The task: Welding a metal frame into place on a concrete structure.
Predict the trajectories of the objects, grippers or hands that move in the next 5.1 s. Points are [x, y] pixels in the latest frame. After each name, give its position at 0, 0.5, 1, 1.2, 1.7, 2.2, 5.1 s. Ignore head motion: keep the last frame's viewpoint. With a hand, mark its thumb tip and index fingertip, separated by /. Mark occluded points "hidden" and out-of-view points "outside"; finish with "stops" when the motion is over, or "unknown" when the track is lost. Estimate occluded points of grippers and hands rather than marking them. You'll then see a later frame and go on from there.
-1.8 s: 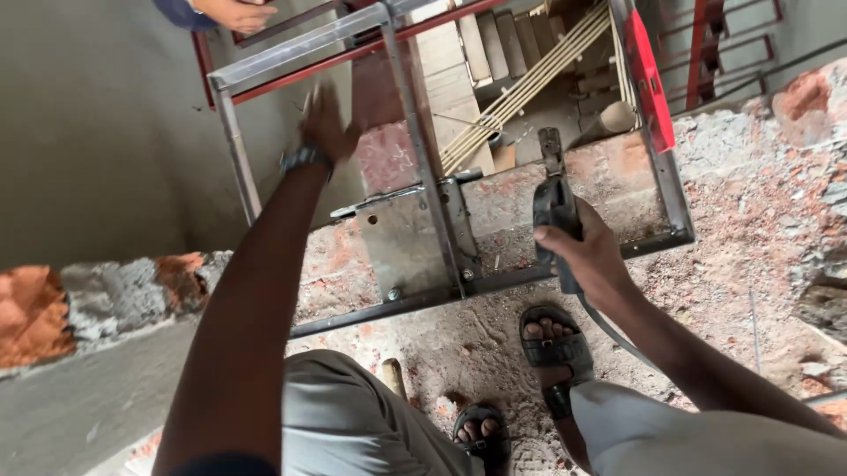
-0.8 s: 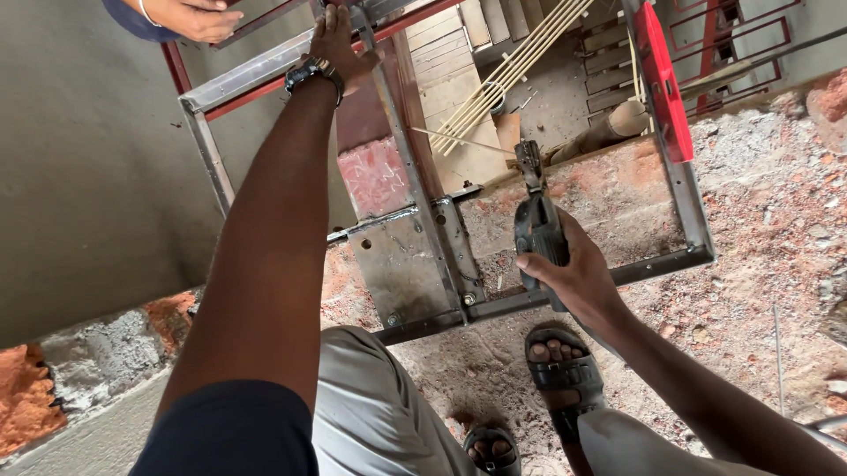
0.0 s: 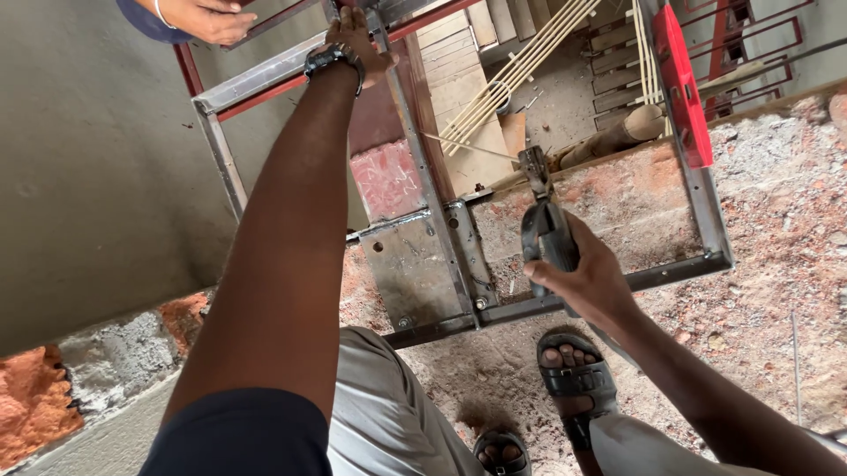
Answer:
black welding electrode holder with rod: [548, 230] [548, 228] [552, 222] [551, 226] [554, 225] [553, 230] [568, 299]
right hand: [522, 272]/[549, 212] [515, 282]/[552, 214] [529, 263]/[544, 224] [535, 262]/[545, 229] [541, 257]/[549, 237] [549, 254]/[546, 243] [550, 357]/[579, 270]

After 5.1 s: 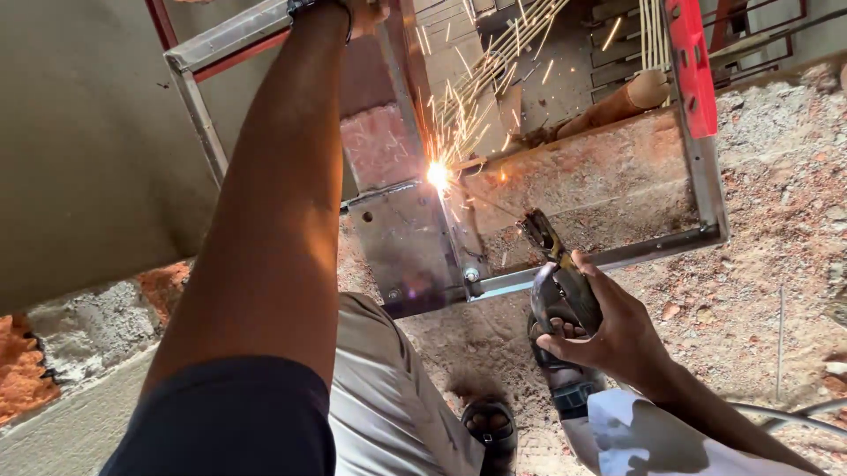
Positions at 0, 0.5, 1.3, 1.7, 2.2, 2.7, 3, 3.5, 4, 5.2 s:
black welding electrode holder with rod: [566, 284] [560, 295] [560, 295] [555, 301] [558, 296] [558, 295] [561, 293] [575, 284] [578, 282] [610, 292]
right hand: [545, 343]/[579, 255] [543, 348]/[577, 261] [542, 350]/[573, 264] [542, 349]/[570, 267] [542, 347]/[573, 266] [541, 345]/[570, 266] [543, 344]/[573, 266] [558, 336]/[566, 272] [563, 335]/[572, 276] [608, 352]/[586, 288]

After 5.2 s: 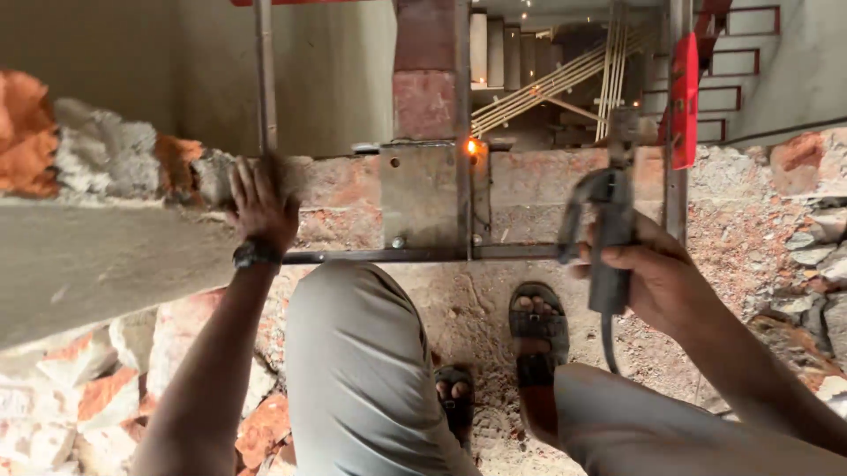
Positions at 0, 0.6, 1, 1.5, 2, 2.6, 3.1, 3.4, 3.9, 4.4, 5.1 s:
black welding electrode holder with rod: [610, 212] [434, 266] [438, 264] [437, 249] stops
left hand: [301, 195]/[263, 156] [281, 213]/[248, 185] stops
right hand: [601, 254]/[589, 216] [431, 296]/[432, 261] [433, 290]/[434, 256] [436, 281]/[439, 245] [438, 279]/[440, 247] [439, 281]/[441, 242] [434, 280]/[432, 245] [434, 279]/[434, 245] [431, 280]/[430, 250] [433, 281]/[431, 245] [432, 279]/[439, 236]

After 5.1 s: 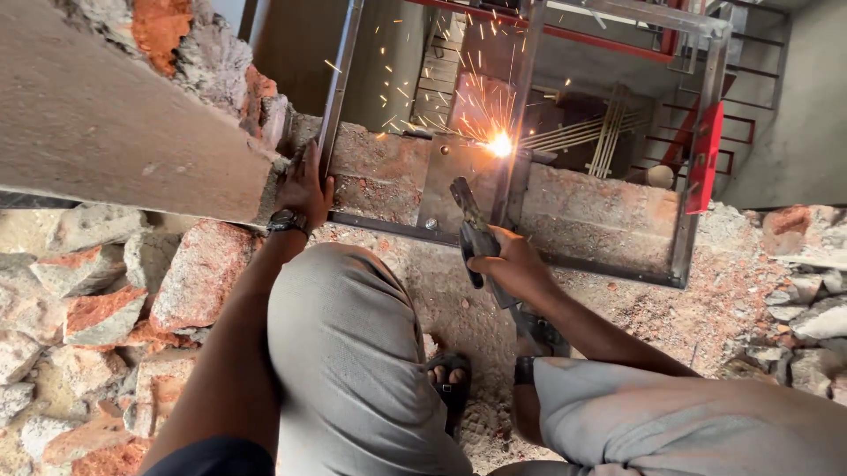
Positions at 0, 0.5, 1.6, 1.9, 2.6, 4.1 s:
black welding electrode holder with rod: [479, 241] [479, 243] [478, 240] [477, 239] [479, 237] [585, 224]
right hand: [473, 264]/[483, 228] [473, 265]/[476, 232] [469, 262]/[471, 232] [469, 261]/[471, 235] [470, 257]/[473, 235] [590, 265]/[596, 222]

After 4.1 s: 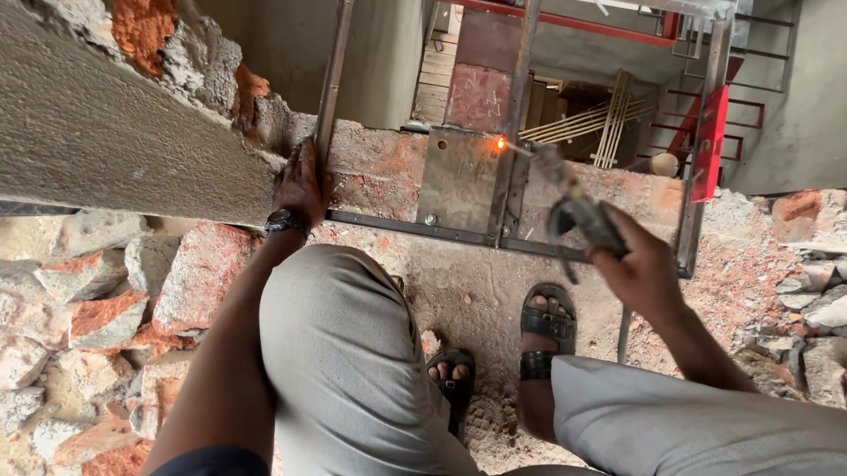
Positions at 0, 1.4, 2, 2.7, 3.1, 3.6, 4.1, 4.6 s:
black welding electrode holder with rod: [582, 212] [521, 265] [519, 267] [510, 269] [516, 265] [505, 275] [503, 274] [508, 269]
left hand: [329, 172]/[303, 137] [324, 171]/[299, 133] [325, 173]/[299, 134] [324, 174]/[293, 139] [312, 172]/[281, 139] [312, 165]/[285, 135] stops
right hand: [588, 253]/[594, 209] [523, 322]/[534, 245] [521, 323]/[531, 247] [518, 321]/[524, 245] [520, 313]/[532, 238] [509, 321]/[516, 246] [509, 318]/[515, 245] [510, 314]/[517, 241]

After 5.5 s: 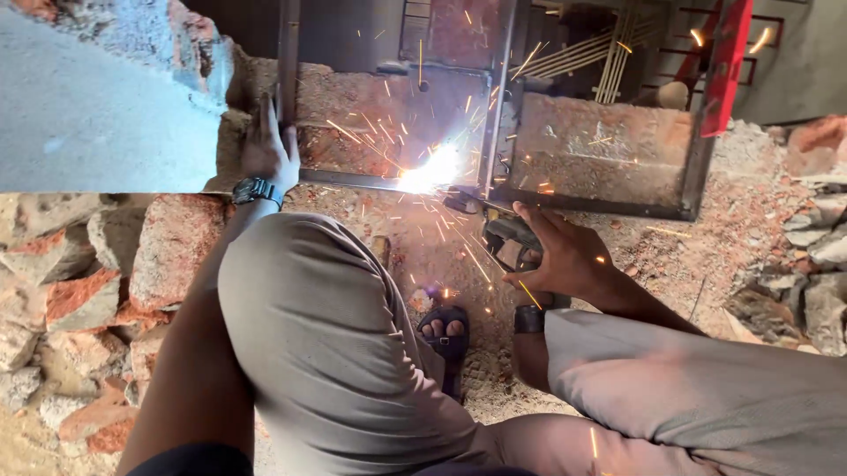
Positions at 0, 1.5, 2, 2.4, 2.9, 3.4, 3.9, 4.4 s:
black welding electrode holder with rod: [511, 230] [586, 247] [573, 254] [597, 232] [575, 258] stops
right hand: [509, 280]/[522, 201] [572, 302]/[608, 229] [571, 305]/[601, 231] [607, 262]/[594, 257] [568, 310]/[598, 232] stops

